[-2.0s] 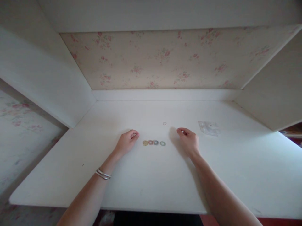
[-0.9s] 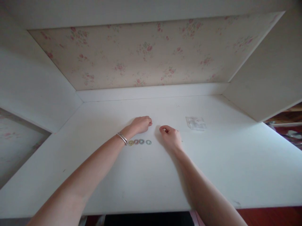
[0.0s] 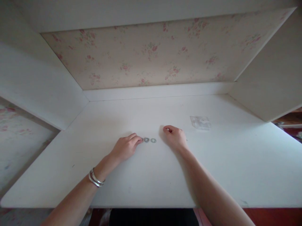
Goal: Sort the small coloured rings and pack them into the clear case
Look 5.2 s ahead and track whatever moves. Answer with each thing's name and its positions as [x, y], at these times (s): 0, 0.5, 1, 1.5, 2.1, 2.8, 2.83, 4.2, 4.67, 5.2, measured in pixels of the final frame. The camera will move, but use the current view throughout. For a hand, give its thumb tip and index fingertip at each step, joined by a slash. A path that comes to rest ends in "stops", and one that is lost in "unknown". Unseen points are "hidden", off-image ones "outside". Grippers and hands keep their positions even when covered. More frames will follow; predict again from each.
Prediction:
clear compartment case: [200, 124] [200, 124] [200, 124] [200, 124] [200, 124] [171, 120] [169, 120] [140, 130] [141, 130] [134, 128]
clear case lid: [201, 121] [201, 121] [201, 121] [201, 121] [201, 121] [170, 118] [168, 117] [142, 127] [142, 128] [166, 121]
left hand: [139, 141]/[141, 142] [140, 140]/[141, 141] [130, 132]/[130, 134] [128, 132]/[127, 134] [128, 132]/[128, 133] [128, 132]/[129, 133] [129, 132]/[129, 132] [143, 139]/[137, 121] [142, 139]/[137, 121] [138, 134]/[129, 117]
right hand: [165, 129]/[163, 129] [165, 129]/[163, 130] [165, 130]/[163, 130] [174, 124]/[172, 123] [191, 124]/[203, 117] [171, 123]/[179, 118] [169, 124]/[176, 118] [143, 138]/[143, 126] [143, 137]/[144, 128] [171, 119]/[168, 121]

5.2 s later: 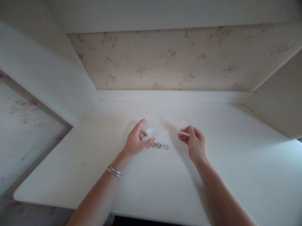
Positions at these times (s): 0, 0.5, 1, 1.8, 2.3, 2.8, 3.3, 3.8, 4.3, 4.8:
clear compartment case: [148, 132] [147, 131] [152, 130] [154, 132] stops
clear case lid: [183, 128] [188, 132] [185, 132] [187, 135] stops
small yellow ring: hidden hidden hidden hidden hidden hidden hidden [149, 145] [149, 145] [147, 135]
left hand: [153, 139]/[144, 120] [151, 136]/[146, 121] [150, 136]/[149, 124] [148, 136]/[151, 128] [150, 137]/[153, 131] [150, 138]/[153, 133] [147, 137]/[149, 138] [148, 148]/[149, 147] [149, 146]/[150, 147] [148, 136]/[148, 136]
right hand: [190, 126]/[184, 128] [195, 129]/[198, 125] [192, 134]/[195, 130] [170, 140]/[167, 138] stops

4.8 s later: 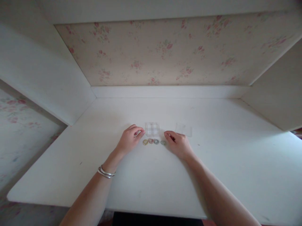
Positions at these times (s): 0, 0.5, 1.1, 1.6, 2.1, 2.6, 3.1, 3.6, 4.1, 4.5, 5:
small yellow ring: [144, 132] [149, 126] [149, 127] [149, 127] hidden hidden hidden hidden hidden hidden hidden
small yellow ring: hidden hidden [145, 143] [144, 142] [151, 128] hidden hidden hidden hidden hidden hidden
small yellow ring: hidden hidden hidden hidden hidden [145, 142] [145, 142] [146, 143] [146, 142] [143, 139] [148, 127]
left hand: [144, 132]/[145, 133] [149, 125]/[149, 124] [140, 137]/[144, 136] [139, 137]/[143, 135] [142, 143]/[145, 142] [144, 145]/[146, 144] [144, 144]/[146, 145] [145, 143]/[146, 144] [145, 143]/[146, 144] [144, 140]/[145, 143] [148, 127]/[148, 129]
right hand: [167, 135]/[164, 135] [169, 132]/[166, 132] [151, 144]/[149, 143] [147, 144]/[148, 147] [153, 129]/[152, 130] [156, 121]/[155, 122] [168, 127]/[167, 127] [168, 128]/[166, 128] stops

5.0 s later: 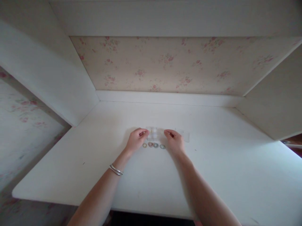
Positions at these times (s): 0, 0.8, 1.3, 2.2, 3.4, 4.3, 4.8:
small yellow ring: hidden hidden hidden hidden hidden [145, 145] [146, 133]
left hand: [149, 131]/[149, 133] [144, 132]/[144, 133] [147, 129]/[148, 131] [147, 132]/[148, 135] [147, 133]/[149, 134] [146, 146]/[147, 148] [145, 135]/[146, 137]

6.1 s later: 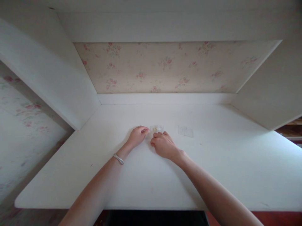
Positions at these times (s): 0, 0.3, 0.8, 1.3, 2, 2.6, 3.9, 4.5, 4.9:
small yellow ring: [151, 143] [151, 142] [155, 127] [155, 129] hidden hidden hidden hidden hidden
small pink ring: hidden hidden hidden hidden [159, 142] [159, 129] hidden hidden hidden
left hand: [148, 130]/[150, 131] [148, 130]/[149, 131] [149, 132]/[150, 133] [153, 136]/[154, 137] [159, 143]/[159, 144] [159, 129]/[159, 129] [152, 136]/[153, 137] stops
right hand: [155, 143]/[154, 146] [156, 142]/[153, 143] [157, 125]/[156, 127] [164, 121]/[162, 123] [172, 131]/[169, 131] [172, 131]/[168, 132] [157, 145]/[158, 145] stops

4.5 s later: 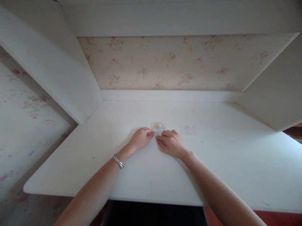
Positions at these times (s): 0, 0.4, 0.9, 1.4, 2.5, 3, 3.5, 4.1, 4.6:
small pink ring: [157, 138] [156, 138] [157, 136] [165, 125] hidden hidden hidden hidden hidden
small pink ring: hidden hidden hidden hidden [157, 136] [162, 123] hidden hidden hidden
small pink ring: hidden hidden hidden hidden hidden hidden [158, 137] [157, 137] [161, 125]
left hand: [153, 133]/[156, 134] [154, 134]/[156, 135] [154, 133]/[156, 134] [157, 139]/[159, 138] [157, 135]/[157, 137] [163, 122]/[163, 123] [154, 126]/[154, 126] [151, 133]/[152, 134] [157, 138]/[159, 138]
right hand: [160, 141]/[158, 141] [159, 139]/[158, 141] [160, 137]/[158, 139] [167, 125]/[165, 127] [174, 125]/[171, 125] [172, 128]/[168, 129] [167, 134]/[164, 133] [161, 138]/[157, 139] [169, 124]/[166, 123]

